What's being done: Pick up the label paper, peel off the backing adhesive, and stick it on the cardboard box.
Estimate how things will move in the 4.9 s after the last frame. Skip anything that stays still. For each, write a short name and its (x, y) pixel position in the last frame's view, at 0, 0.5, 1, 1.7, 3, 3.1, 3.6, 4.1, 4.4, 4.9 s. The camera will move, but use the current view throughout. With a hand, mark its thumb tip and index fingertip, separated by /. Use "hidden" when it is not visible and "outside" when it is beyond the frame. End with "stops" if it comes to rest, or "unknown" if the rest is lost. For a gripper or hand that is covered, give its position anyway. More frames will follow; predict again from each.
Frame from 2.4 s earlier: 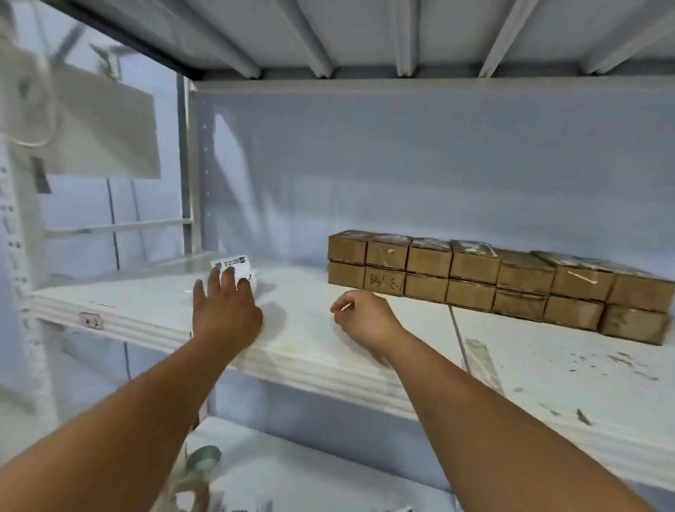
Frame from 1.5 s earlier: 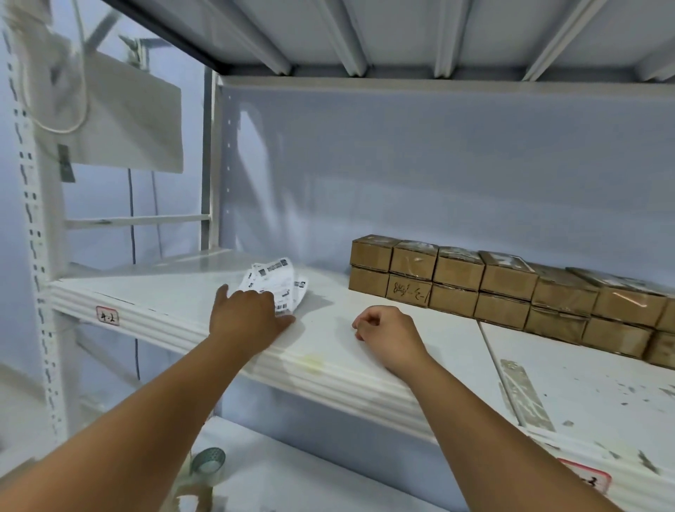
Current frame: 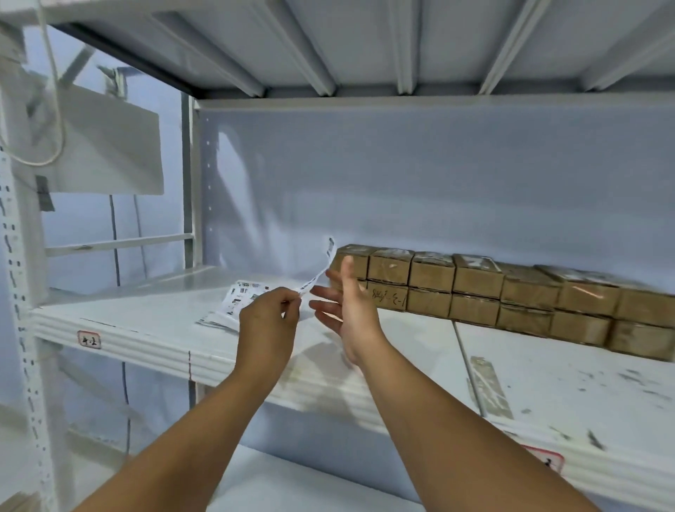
white printed shipping label: (320, 269) (526, 282) outside outside outside outside outside (583, 301) stops
small brown cardboard box: (646, 303) (646, 303) (646, 303) (650, 292) outside outside (586, 381) (576, 384) stops
left hand: (291, 299)/(300, 300) (472, 321)/(486, 289) (629, 324)/(646, 294) (663, 323)/(659, 284) (651, 336)/outside (631, 342)/outside (495, 375)/(546, 329) (520, 310)/(540, 314) (508, 314)/(531, 307) (523, 318)/(538, 312)
right hand: (342, 259)/(318, 274) (520, 297)/(516, 292) outside outside outside outside (661, 338)/outside (565, 313)/(574, 298) (553, 308)/(561, 294) (552, 310)/(564, 298)

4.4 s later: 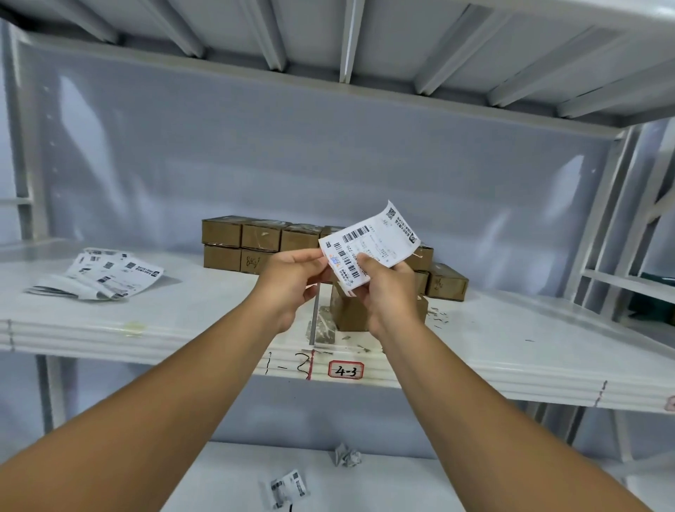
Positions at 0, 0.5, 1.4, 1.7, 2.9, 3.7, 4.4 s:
white printed shipping label: (369, 246) (369, 245) (382, 250) (371, 252) (345, 269) (341, 262) (344, 275)
left hand: (324, 261)/(337, 253) (331, 262)/(339, 256) (336, 256)/(349, 262) (345, 263)/(349, 267) (350, 260)/(355, 268) (344, 253)/(348, 265) (336, 235)/(338, 251)
right hand: (357, 256)/(364, 245) (354, 256)/(362, 246) (371, 261)/(377, 251) (371, 257)/(420, 251) (353, 244)/(338, 261) (350, 249)/(331, 261) (343, 245)/(339, 249)

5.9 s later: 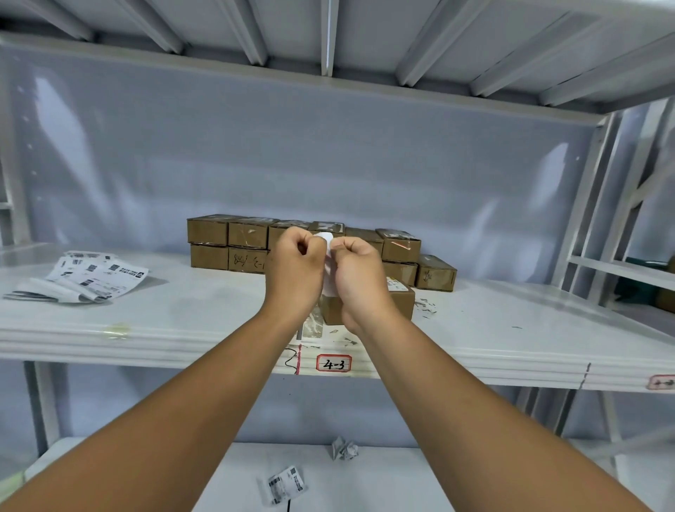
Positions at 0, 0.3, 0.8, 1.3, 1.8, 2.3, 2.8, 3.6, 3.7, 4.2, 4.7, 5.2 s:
white printed shipping label: (328, 263) (332, 279) (330, 264) (321, 270) (319, 270) (319, 274) (317, 260) (345, 250) (348, 250) (337, 245) (328, 275) (308, 285)
translucent label backing sheet: hidden hidden hidden hidden hidden hidden hidden (302, 263) (306, 263) (315, 257) (311, 280) (296, 274)
left hand: (313, 241)/(317, 252) (328, 227)/(315, 238) (315, 237)/(309, 219) (304, 232)/(299, 222) (303, 241)/(302, 225) (297, 245)/(294, 228) (318, 244)/(318, 270) (296, 251)/(296, 271) (299, 250)/(295, 275) (315, 254)/(314, 281) (307, 271)/(305, 302) (311, 251)/(315, 267)
right hand: (332, 245)/(325, 247) (328, 243)/(328, 237) (334, 243)/(350, 240) (329, 224)/(312, 252) (319, 257)/(324, 267) (321, 261)/(326, 273) (321, 256)/(319, 264) (325, 259)/(330, 266) (327, 258)/(331, 267) (327, 253)/(327, 260) (334, 273)/(336, 274) (315, 267)/(325, 254)

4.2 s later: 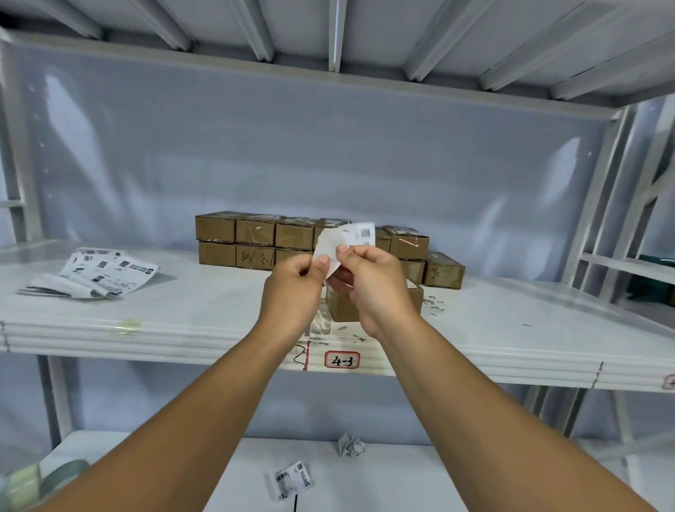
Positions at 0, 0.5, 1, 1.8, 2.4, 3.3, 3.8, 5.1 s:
white printed shipping label: (346, 242) (336, 272) (317, 281) (315, 278) (318, 288) (317, 284) (316, 287) (317, 296)
translucent label backing sheet: (324, 253) (320, 277) (304, 270) (302, 274) (297, 285) (289, 284) (287, 286) (266, 293)
left hand: (323, 250)/(322, 278) (316, 267)/(313, 298) (320, 247)/(323, 263) (290, 241)/(294, 275) (289, 252)/(281, 285) (278, 249)/(268, 278) (276, 253)/(273, 279) (251, 264)/(243, 296)
right hand: (335, 249)/(336, 256) (342, 269)/(345, 271) (324, 263)/(334, 251) (327, 266)/(317, 264) (334, 279)/(325, 270) (339, 278)/(332, 266) (339, 284)/(334, 273) (345, 293)/(337, 283)

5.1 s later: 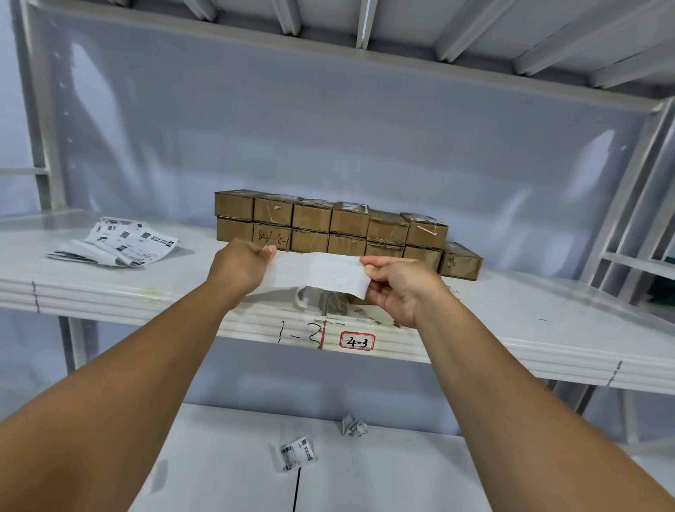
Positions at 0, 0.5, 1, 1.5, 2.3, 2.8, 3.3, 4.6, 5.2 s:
white printed shipping label: (335, 277) (340, 282) (343, 295) (330, 289) (298, 288) (293, 296) (300, 298) (323, 302) (328, 299)
translucent label backing sheet: (285, 271) (284, 276) (289, 288) (278, 284) (267, 295) (262, 301) (264, 301) (268, 304) (257, 294)
left hand: (271, 242)/(262, 273) (267, 250)/(261, 274) (270, 263)/(259, 272) (268, 254)/(239, 274) (271, 271)/(267, 287) (274, 278)/(268, 278) (271, 281)/(261, 278) (273, 281)/(264, 275) (267, 278)/(267, 266)
right hand: (364, 275)/(356, 265) (370, 281)/(363, 271) (372, 293)/(366, 283) (350, 249)/(344, 271) (307, 275)/(309, 269) (313, 291)/(299, 286) (325, 299)/(314, 290) (354, 302)/(339, 292) (358, 303)/(344, 294)

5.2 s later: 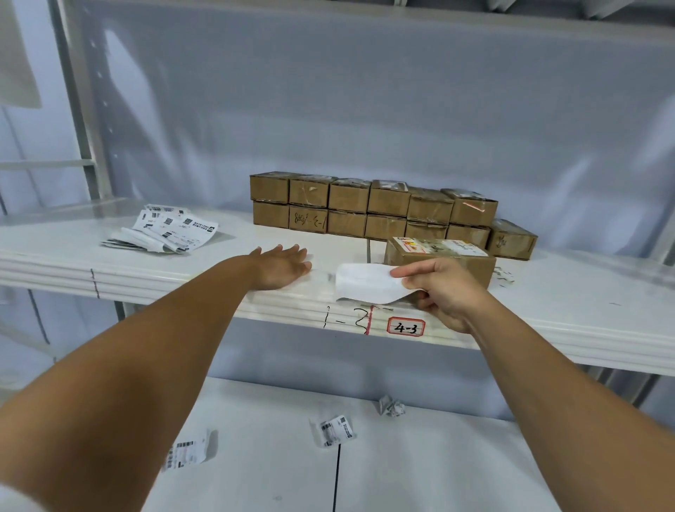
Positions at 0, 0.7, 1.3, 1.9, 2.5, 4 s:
white printed shipping label: (373, 283) (388, 267) (406, 218) (416, 204) (468, 191) (438, 236)
translucent label backing sheet: (299, 278) (304, 273) (293, 265) (281, 256) stops
left hand: (308, 262)/(306, 249) (310, 244)/(288, 251) (391, 242)/(374, 192) (365, 182)/(374, 175) (396, 202)/(420, 193) (407, 226)/(413, 215)
right hand: (406, 287)/(390, 277) (413, 255)/(397, 260) (432, 229)/(417, 227) (457, 200)/(431, 216) (492, 191)/(491, 200) (468, 233)/(459, 230)

